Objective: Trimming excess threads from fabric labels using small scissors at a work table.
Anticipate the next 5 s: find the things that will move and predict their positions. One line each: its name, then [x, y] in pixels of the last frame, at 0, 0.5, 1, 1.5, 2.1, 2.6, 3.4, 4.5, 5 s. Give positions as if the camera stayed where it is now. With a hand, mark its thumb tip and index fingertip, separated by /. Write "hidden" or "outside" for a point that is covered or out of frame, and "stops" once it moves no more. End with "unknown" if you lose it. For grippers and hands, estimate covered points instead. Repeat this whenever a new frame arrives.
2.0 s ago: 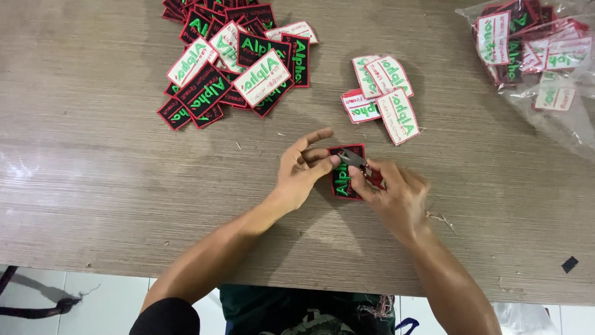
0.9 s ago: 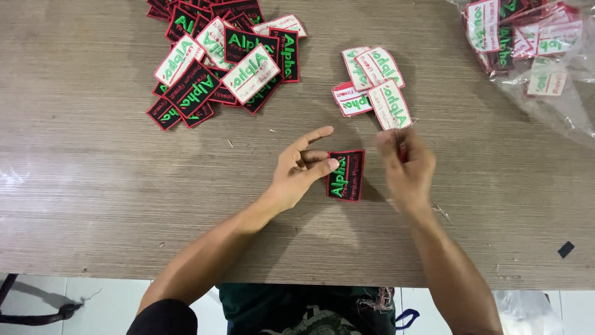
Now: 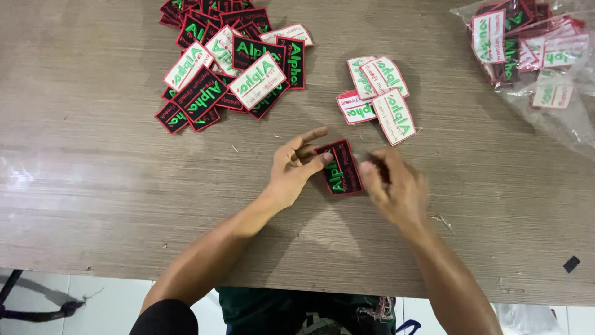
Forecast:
black Alpha label with red border: [339, 168] [336, 170] [340, 169] [347, 167] [333, 158] [333, 161] [330, 163] [337, 161] [334, 166]
red-handled thread snips: [379, 170] [362, 166] [372, 162] [379, 159] [368, 157] [364, 159] [366, 169] [361, 163] [359, 165]
left hand: [331, 156]/[324, 127] [333, 158]/[329, 128] [337, 161]/[332, 130] [340, 165]/[337, 158] [333, 160]/[327, 136] [335, 159]/[332, 139] [332, 161]/[328, 135] [335, 167]/[331, 149] [334, 169]/[330, 147]
right hand: [364, 167]/[375, 159] [346, 166]/[362, 163] [354, 166]/[359, 163] [359, 158]/[361, 166] [352, 161]/[370, 152] [352, 164]/[368, 154] [356, 171]/[370, 170] [351, 164]/[372, 167] [351, 166]/[366, 168]

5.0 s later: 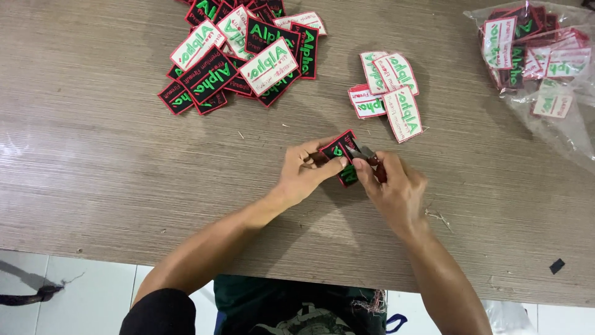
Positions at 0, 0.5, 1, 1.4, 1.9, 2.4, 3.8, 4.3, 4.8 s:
black Alpha label with red border: [343, 158] [345, 152] [350, 154] [354, 165] [348, 155] [351, 158] [349, 158] [350, 159] [358, 166]
red-handled thread snips: [369, 159] [371, 162] [371, 161] [381, 168] [373, 164] [373, 162] [370, 165] [374, 167] [418, 148]
right hand: [361, 159]/[376, 162] [359, 163]/[379, 170] [359, 163]/[381, 167] [372, 169]/[386, 169] [362, 162]/[383, 172] [360, 161]/[377, 172] [357, 162]/[375, 177] [360, 160]/[375, 177] [399, 137]/[385, 143]

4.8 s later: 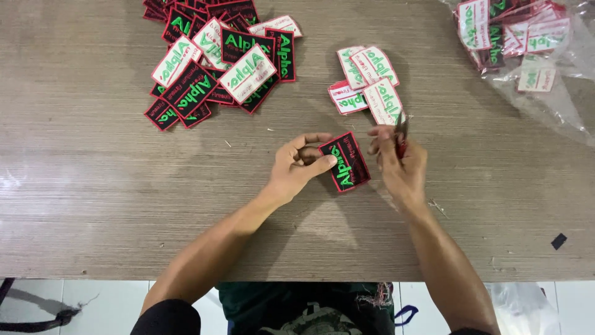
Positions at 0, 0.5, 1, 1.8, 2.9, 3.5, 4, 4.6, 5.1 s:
black Alpha label with red border: [345, 162] [340, 157] [321, 144] [320, 148] [323, 148] [324, 144] [327, 144] stops
red-handled thread snips: [401, 138] [371, 149] [365, 146] [370, 155] [358, 157] [356, 152] [361, 159] stops
left hand: [334, 159]/[330, 135] [346, 168]/[341, 156] [325, 153]/[319, 135] [323, 156]/[321, 143] [328, 156]/[325, 140] [321, 150]/[323, 145] [324, 148]/[326, 142] [330, 149]/[331, 141] [332, 149]/[334, 141]
right hand: [381, 129]/[369, 136] [352, 143]/[359, 165] [354, 146]/[369, 140] [354, 154]/[370, 146] [346, 160]/[363, 152] [347, 153]/[365, 148] [349, 160]/[365, 154] stops

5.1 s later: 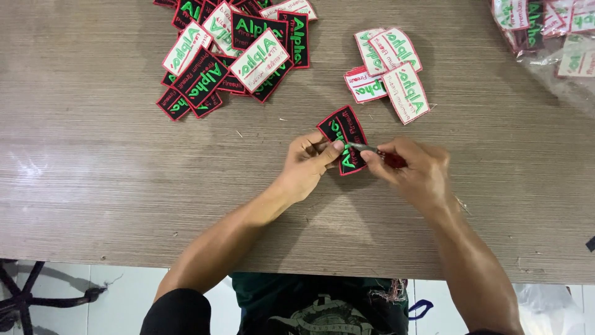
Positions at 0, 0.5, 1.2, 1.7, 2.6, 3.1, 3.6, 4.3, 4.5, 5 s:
black Alpha label with red border: [343, 140] [346, 135] [332, 129] [334, 132] [331, 129] stops
red-handled thread snips: [378, 154] [418, 131] [375, 141] [393, 145] [381, 150] [382, 151] [376, 152] [375, 155] [382, 152] [375, 156]
right hand: [366, 152]/[381, 150] [395, 118]/[381, 128] [364, 141]/[378, 132] [369, 140]/[383, 133] [370, 149]/[385, 141] [369, 148]/[386, 142] [367, 150]/[382, 148] [364, 156]/[380, 147] [370, 154]/[386, 143] [364, 157]/[382, 151]

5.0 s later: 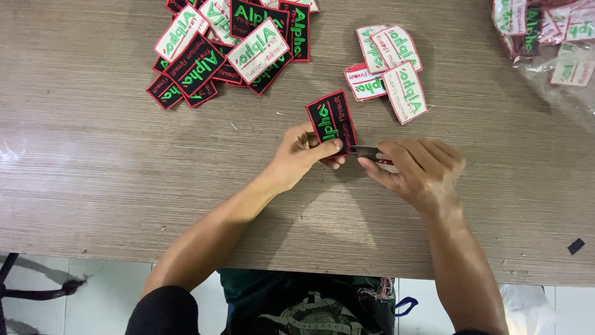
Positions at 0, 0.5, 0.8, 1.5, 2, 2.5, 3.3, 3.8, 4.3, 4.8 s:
black Alpha label with red border: [331, 125] [333, 125] [333, 126] [334, 124] [341, 132] [343, 133] [336, 122] [337, 123] stops
red-handled thread snips: [375, 154] [375, 155] [374, 158] [378, 159] [370, 152] [400, 131] [377, 147] [392, 146] [366, 152] [399, 123]
left hand: [344, 143]/[342, 138] [345, 151]/[344, 141] [347, 155]/[344, 146] [348, 153]/[342, 135] [347, 160]/[345, 152] [349, 152]/[351, 153] [343, 143]/[344, 140] [345, 143]/[347, 140] [340, 152]/[339, 155] [349, 147]/[351, 148]
right hand: [365, 155]/[382, 150] [362, 156]/[380, 149] [362, 156]/[377, 154] [363, 155]/[380, 156] [355, 144]/[363, 136] [405, 131]/[404, 122] [367, 148]/[387, 144] [375, 148]/[392, 141] [358, 149]/[359, 141] [409, 126]/[405, 112]

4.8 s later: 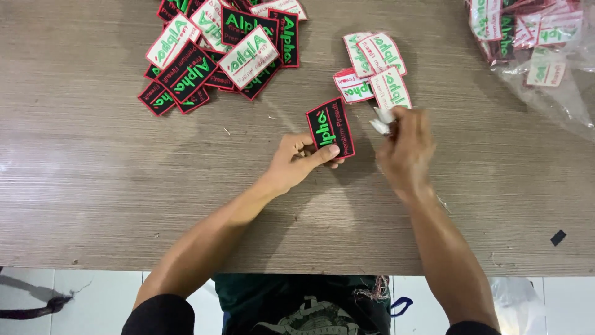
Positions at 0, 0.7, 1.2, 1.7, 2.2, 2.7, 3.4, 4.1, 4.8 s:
black Alpha label with red border: [331, 129] [328, 124] [329, 128] [328, 127] [313, 109] [316, 114] [318, 115] [336, 143] [324, 156]
red-handled thread snips: [388, 125] [359, 146] [411, 119] [363, 155] [341, 168] [359, 142] [363, 138] [360, 152] [373, 146]
left hand: [340, 148]/[343, 149] [334, 147]/[337, 143] [339, 151]/[341, 146] [337, 147]/[335, 141] [321, 123]/[317, 129] [324, 128]/[325, 128] [316, 119]/[328, 131] [324, 128]/[329, 132] [334, 143]/[334, 136]
right hand: [397, 127]/[393, 114] [353, 146]/[351, 139] [408, 113]/[407, 109] [351, 141]/[344, 136] [343, 172]/[333, 160] [348, 140]/[360, 138] [358, 137]/[357, 134] [345, 147]/[349, 158] [361, 144]/[371, 138]

